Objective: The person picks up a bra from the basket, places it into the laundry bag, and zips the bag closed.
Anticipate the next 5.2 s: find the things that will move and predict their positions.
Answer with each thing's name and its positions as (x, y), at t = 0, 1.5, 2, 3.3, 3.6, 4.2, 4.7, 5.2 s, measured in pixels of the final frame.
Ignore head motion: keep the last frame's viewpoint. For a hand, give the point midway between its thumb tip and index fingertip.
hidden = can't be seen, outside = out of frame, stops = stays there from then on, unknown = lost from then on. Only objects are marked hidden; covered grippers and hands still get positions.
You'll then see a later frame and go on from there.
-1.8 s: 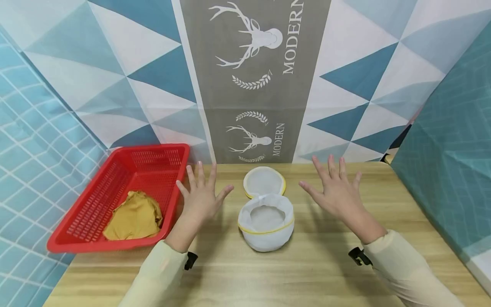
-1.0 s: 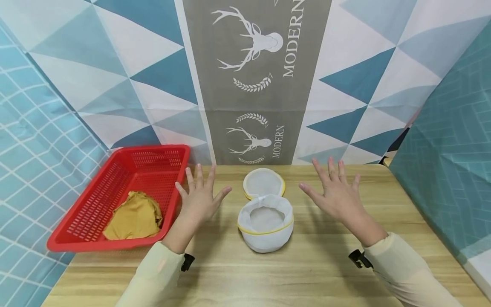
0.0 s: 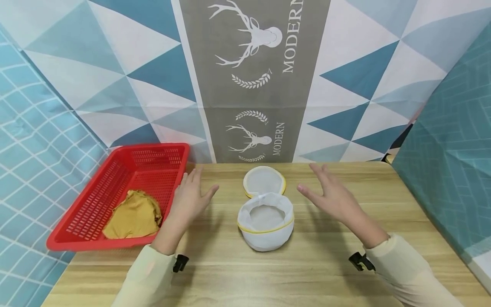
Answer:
left hand: (203, 177) (158, 182) (150, 185) (125, 191) (117, 193) (106, 196) (102, 200) (101, 202)
right hand: (303, 175) (293, 194) (292, 196) (285, 206) stops

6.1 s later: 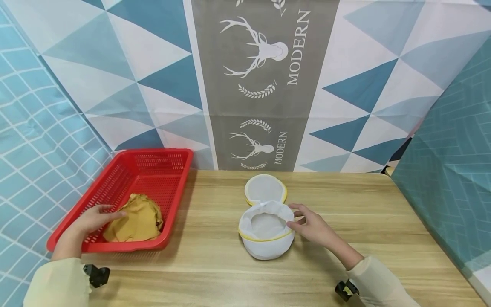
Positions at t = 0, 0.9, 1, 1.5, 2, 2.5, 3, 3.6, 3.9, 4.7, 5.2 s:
mustard yellow bra: (136, 220) (137, 220) (137, 220) (138, 220) (138, 219) (137, 214) (141, 204) (145, 191) (152, 188) (164, 186) (175, 187)
left hand: (108, 210) (117, 214) (117, 215) (120, 218) (120, 218) (117, 215) unknown

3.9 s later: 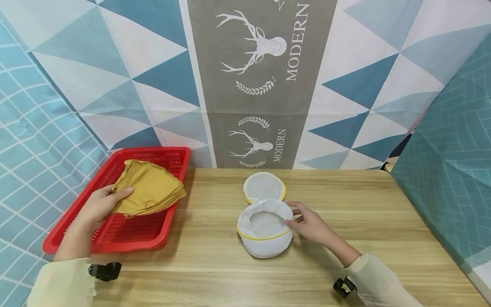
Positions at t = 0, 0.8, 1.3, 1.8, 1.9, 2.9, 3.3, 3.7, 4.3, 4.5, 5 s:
mustard yellow bra: (149, 188) (162, 186) (173, 186) (186, 187) (189, 188) (210, 194) (218, 198) (225, 200) (234, 200) (237, 200) (250, 202)
left hand: (125, 190) (139, 187) (150, 186) (164, 185) (168, 186) (190, 191) (198, 194) (205, 197) (215, 198) (219, 198) (230, 199)

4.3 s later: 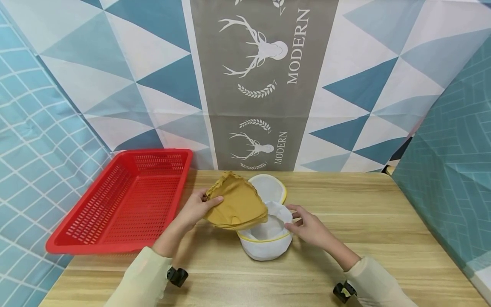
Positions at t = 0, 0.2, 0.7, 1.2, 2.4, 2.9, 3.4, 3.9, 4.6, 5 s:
mustard yellow bra: (235, 201) (238, 202) (251, 204) (257, 207) (257, 214) (260, 215) (260, 217) (260, 218) stops
left hand: (216, 199) (220, 199) (231, 200) (237, 203) (240, 207) (243, 208) (244, 209) (245, 209) (249, 210) (251, 210)

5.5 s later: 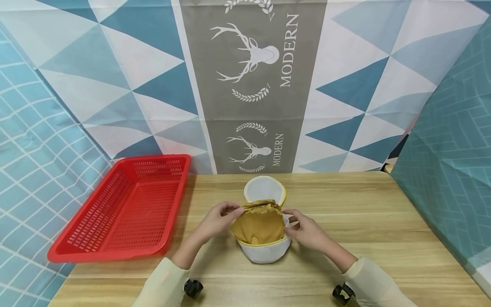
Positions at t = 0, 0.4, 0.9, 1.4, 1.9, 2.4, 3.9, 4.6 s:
left hand: (238, 211) (234, 219) stops

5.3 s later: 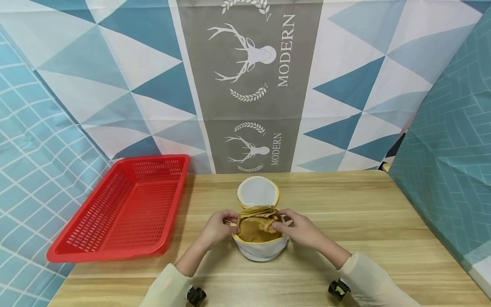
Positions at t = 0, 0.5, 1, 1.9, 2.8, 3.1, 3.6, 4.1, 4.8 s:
left hand: (235, 227) (241, 222) (241, 225) stops
right hand: (271, 221) (271, 224) (271, 222) (269, 225) (268, 228) (274, 224) (272, 225) (267, 229) (267, 231)

